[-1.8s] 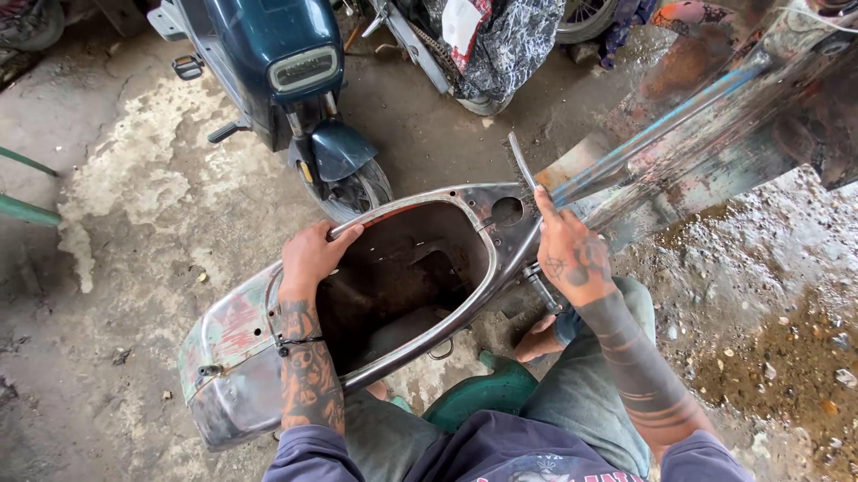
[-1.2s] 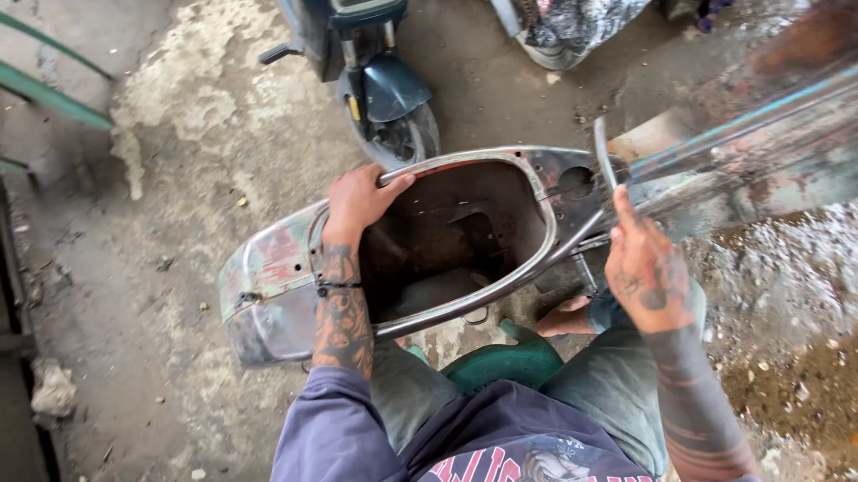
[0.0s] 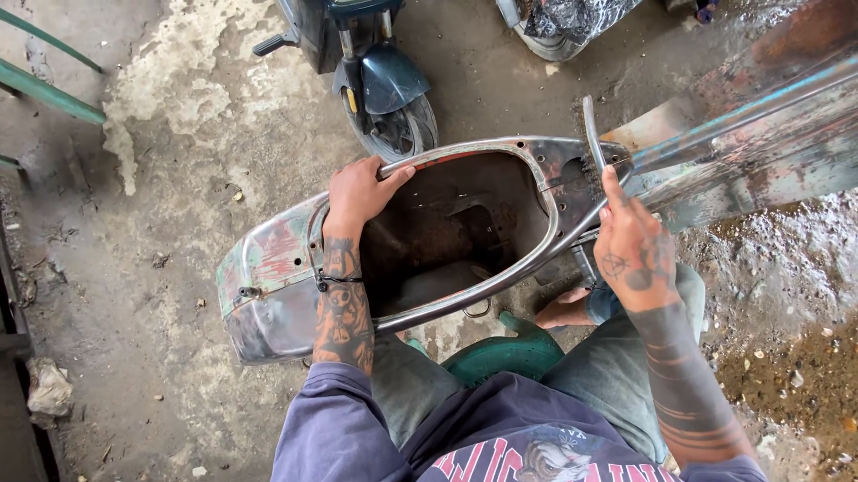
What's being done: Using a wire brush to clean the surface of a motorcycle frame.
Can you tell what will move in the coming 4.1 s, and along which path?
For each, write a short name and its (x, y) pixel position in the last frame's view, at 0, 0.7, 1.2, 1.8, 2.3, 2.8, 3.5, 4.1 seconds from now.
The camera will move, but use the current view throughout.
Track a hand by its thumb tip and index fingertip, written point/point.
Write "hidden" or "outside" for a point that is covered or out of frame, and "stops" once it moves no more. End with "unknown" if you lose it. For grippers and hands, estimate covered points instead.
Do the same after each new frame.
wire brush with red handle: (598, 153) (605, 145) (609, 206) (604, 149) (611, 173) (617, 186) (629, 157) (627, 159)
right hand: (607, 214)/(611, 166) (612, 201)/(618, 156) (614, 257)/(620, 213) (606, 203)/(615, 159) (613, 230)/(624, 184) (618, 241)/(633, 195) (627, 214)/(645, 166) (628, 222)/(643, 172)

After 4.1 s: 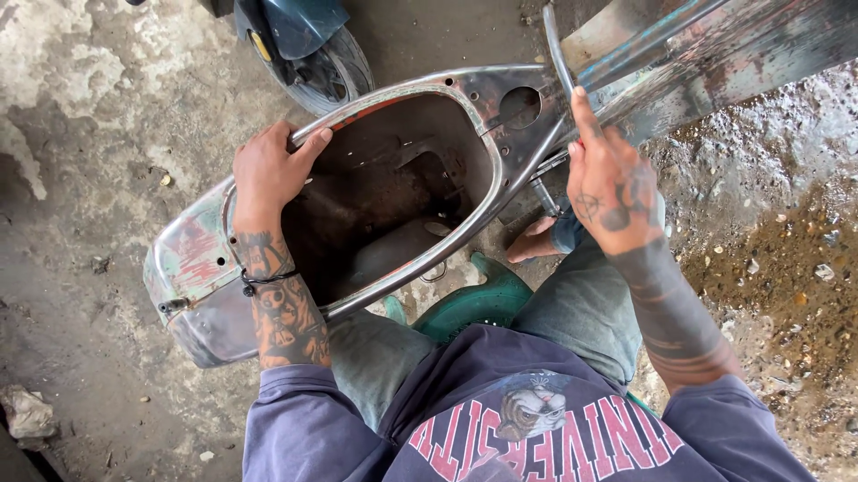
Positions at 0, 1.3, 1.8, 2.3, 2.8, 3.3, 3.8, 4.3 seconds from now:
wire brush with red handle: (564, 74) (571, 118) (554, 72) (572, 134) (548, 73) (561, 117) (562, 103) (558, 88)
right hand: (575, 148)/(584, 86) (585, 184)/(588, 125) (572, 147)/(569, 83) (587, 203)/(589, 142) (567, 146)/(565, 85) (574, 183)/(577, 125) (575, 169)/(578, 111) (573, 157)/(578, 100)

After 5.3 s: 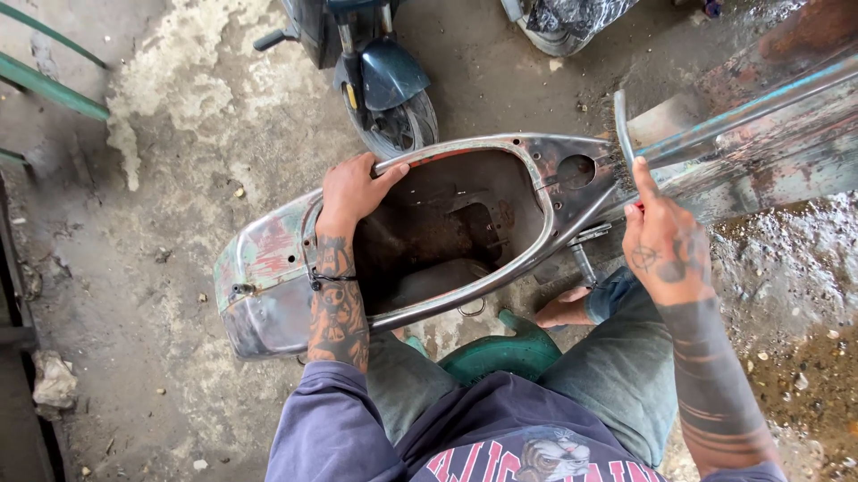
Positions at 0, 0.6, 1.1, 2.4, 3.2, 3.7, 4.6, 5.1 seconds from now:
wire brush with red handle: (627, 149) (625, 206) (603, 135) (629, 201) (618, 190) (608, 139) (603, 134) (621, 199)
right hand: (633, 208)/(644, 156) (631, 266)/(643, 214) (611, 198)/(623, 142) (638, 265)/(647, 206) (627, 252)/(635, 193) (618, 203)/(626, 147) (616, 199)/(622, 142) (635, 266)/(641, 206)

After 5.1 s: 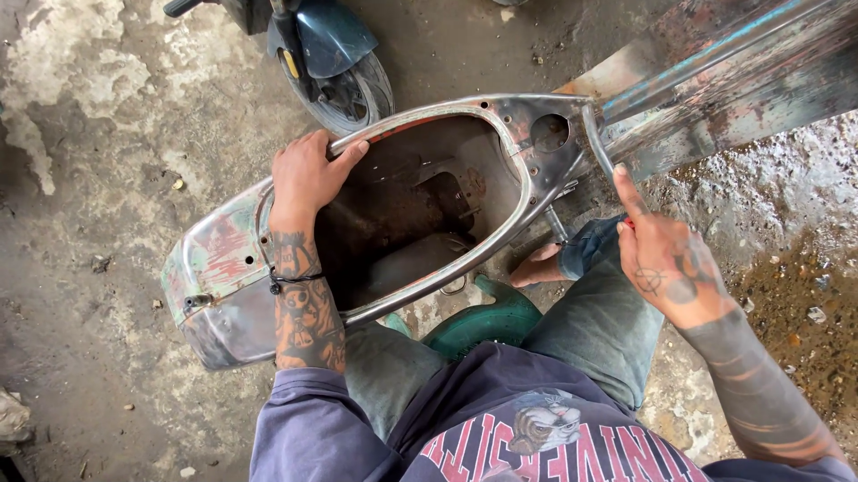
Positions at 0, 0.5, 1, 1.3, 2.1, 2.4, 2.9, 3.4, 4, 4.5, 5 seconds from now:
wire brush with red handle: (602, 158) (580, 82) (599, 139) (588, 83) (570, 83) (604, 154) (572, 92) (603, 143) (589, 131) (569, 66) (594, 148)
right hand: (621, 227)/(623, 163) (601, 155)/(603, 90) (617, 209)/(620, 146) (608, 154)/(608, 90) (593, 147)/(589, 87) (626, 218)/(622, 153) (596, 163)/(591, 96) (619, 208)/(622, 145) (607, 198)/(610, 135) (583, 139)/(589, 72) (604, 214)/(613, 149)

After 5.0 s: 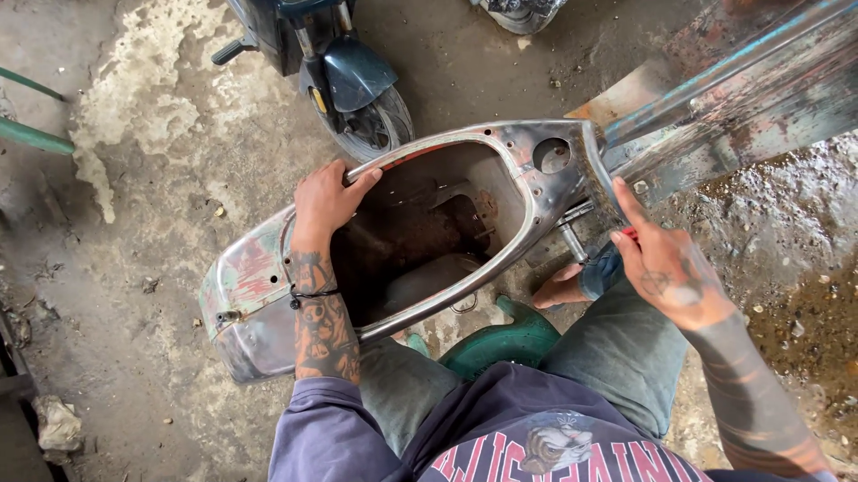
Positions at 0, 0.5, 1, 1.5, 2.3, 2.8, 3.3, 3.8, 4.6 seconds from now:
wire brush with red handle: (602, 173) (575, 122) (585, 115) (601, 186) (599, 182) (596, 141) (576, 144) (603, 194) (592, 168)
left hand: (377, 173)/(345, 185) (376, 170)/(346, 182) (377, 173)/(347, 184) (380, 176)/(349, 186) (378, 178)/(348, 186) (375, 175)/(344, 184) (373, 256)/(366, 237) outside outside
right hand: (615, 236)/(621, 173) (593, 187)/(598, 126) (596, 182)/(604, 120) (608, 246)/(615, 186) (605, 244)/(620, 184) (602, 207)/(618, 147) (596, 207)/(594, 147) (618, 253)/(620, 191) (610, 227)/(613, 174)

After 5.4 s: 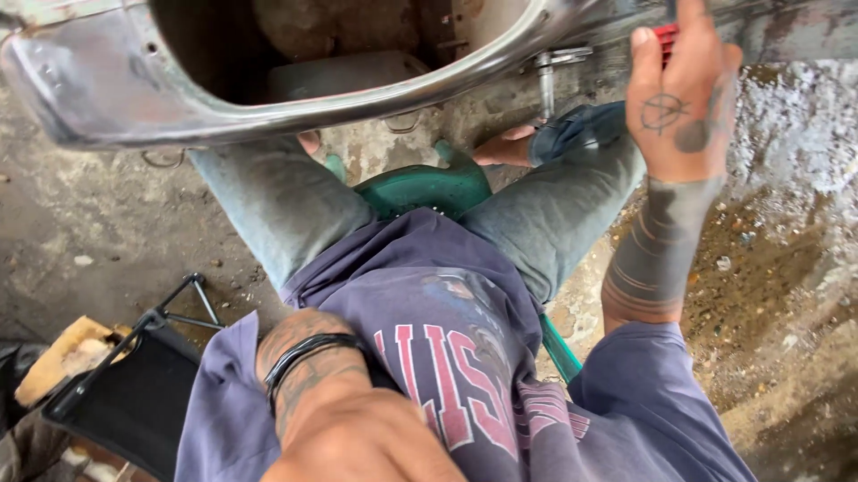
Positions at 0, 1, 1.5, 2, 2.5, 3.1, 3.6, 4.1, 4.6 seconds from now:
wire brush with red handle: (669, 16) (658, 2) hidden hidden hidden outside outside outside outside
right hand: (644, 42)/outside (633, 43)/outside (528, 414)/(553, 454) unknown

